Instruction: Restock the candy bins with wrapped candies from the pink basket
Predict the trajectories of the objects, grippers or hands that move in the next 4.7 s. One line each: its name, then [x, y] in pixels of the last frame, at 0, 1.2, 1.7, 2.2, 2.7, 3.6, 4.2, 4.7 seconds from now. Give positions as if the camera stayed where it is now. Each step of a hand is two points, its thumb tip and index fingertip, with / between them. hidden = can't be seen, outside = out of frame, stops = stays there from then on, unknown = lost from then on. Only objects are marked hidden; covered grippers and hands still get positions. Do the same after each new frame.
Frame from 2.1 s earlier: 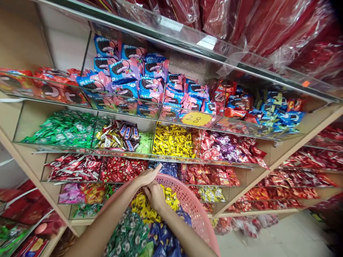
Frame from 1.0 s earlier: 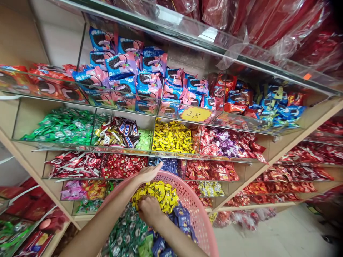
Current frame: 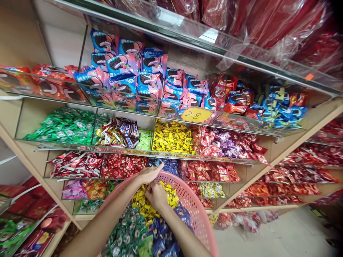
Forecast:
pink plastic basket of candies: [155, 222] [155, 216] [155, 214] [156, 216] [156, 218] [155, 221] [155, 221] [155, 216]
yellow wrapped candy: hidden [174, 156] [175, 145] [175, 146] hidden hidden hidden hidden

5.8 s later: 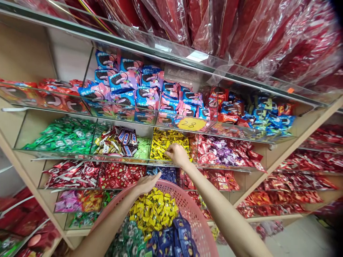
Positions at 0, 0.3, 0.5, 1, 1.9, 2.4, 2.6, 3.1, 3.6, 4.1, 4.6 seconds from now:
right hand: [166, 152]/[168, 153] [160, 154]/[164, 156] [165, 152]/[166, 155] [166, 154]/[167, 157] [170, 196]/[170, 200] [170, 191]/[169, 193] [171, 184]/[169, 187] [174, 149]/[175, 155] [153, 152]/[154, 152] [154, 152]/[153, 153] [160, 146]/[160, 148]

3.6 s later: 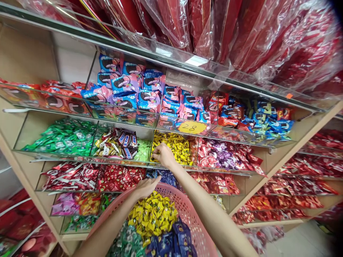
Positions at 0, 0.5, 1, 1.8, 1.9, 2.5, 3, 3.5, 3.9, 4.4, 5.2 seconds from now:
pink plastic basket of candies: [152, 230] [152, 231] [152, 232] [153, 237] [153, 239] [153, 241] [152, 241] [152, 240] [150, 236] [149, 233] [152, 232]
yellow wrapped candy: hidden hidden [160, 150] [164, 169] [165, 184] [156, 199] hidden hidden hidden hidden hidden
yellow wrapped candy: hidden hidden hidden hidden hidden hidden hidden hidden [160, 197] [160, 197] [181, 155]
right hand: [153, 155]/[154, 155] [155, 154]/[153, 156] [161, 149]/[161, 150] [171, 168]/[170, 168] [171, 182]/[170, 183] [157, 201]/[154, 202] [156, 197]/[154, 199] [155, 197]/[152, 192] [161, 198]/[160, 201] [161, 195]/[163, 203] [179, 154]/[179, 154]

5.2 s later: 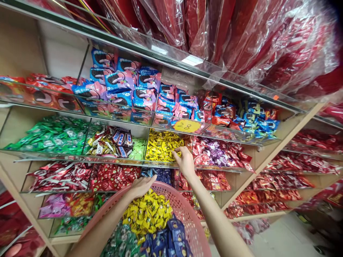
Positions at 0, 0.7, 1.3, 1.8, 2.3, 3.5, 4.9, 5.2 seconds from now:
pink plastic basket of candies: [146, 229] [147, 227] [147, 229] [146, 236] [146, 238] [146, 240] [145, 234] [145, 233]
yellow wrapped candy: [176, 153] [163, 140] hidden hidden hidden hidden hidden hidden
yellow wrapped candy: hidden hidden [169, 143] [167, 165] [170, 195] hidden hidden hidden
right hand: [174, 152]/[174, 152] [165, 144]/[162, 144] [170, 142]/[168, 142] [173, 169]/[171, 170] [174, 195]/[171, 195] [141, 247]/[141, 234] [144, 210]/[142, 207] [144, 208]/[142, 207]

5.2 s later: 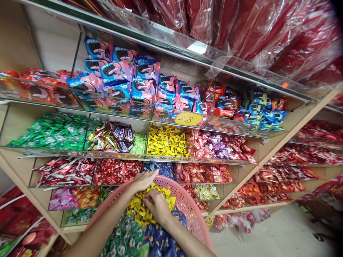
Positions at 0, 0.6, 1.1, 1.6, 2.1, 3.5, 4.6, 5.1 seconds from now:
pink plastic basket of candies: [148, 224] [149, 221] [149, 217] [150, 219] [150, 223] [151, 226] [150, 220] [150, 217]
yellow wrapped candy: [146, 198] [161, 163] [159, 150] [158, 149] hidden hidden hidden hidden
right hand: [147, 201]/[145, 200] [161, 164]/[160, 164] [158, 155]/[158, 152] [156, 147]/[159, 150] [163, 144]/[164, 148] [166, 180]/[166, 181] [159, 148]/[163, 153] [155, 141]/[155, 140]

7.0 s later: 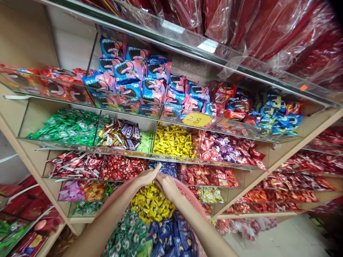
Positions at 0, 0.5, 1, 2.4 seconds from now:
right hand: [157, 181]/[154, 180] [157, 181]/[151, 179] [159, 182]/[158, 181] [172, 174]/[169, 177]

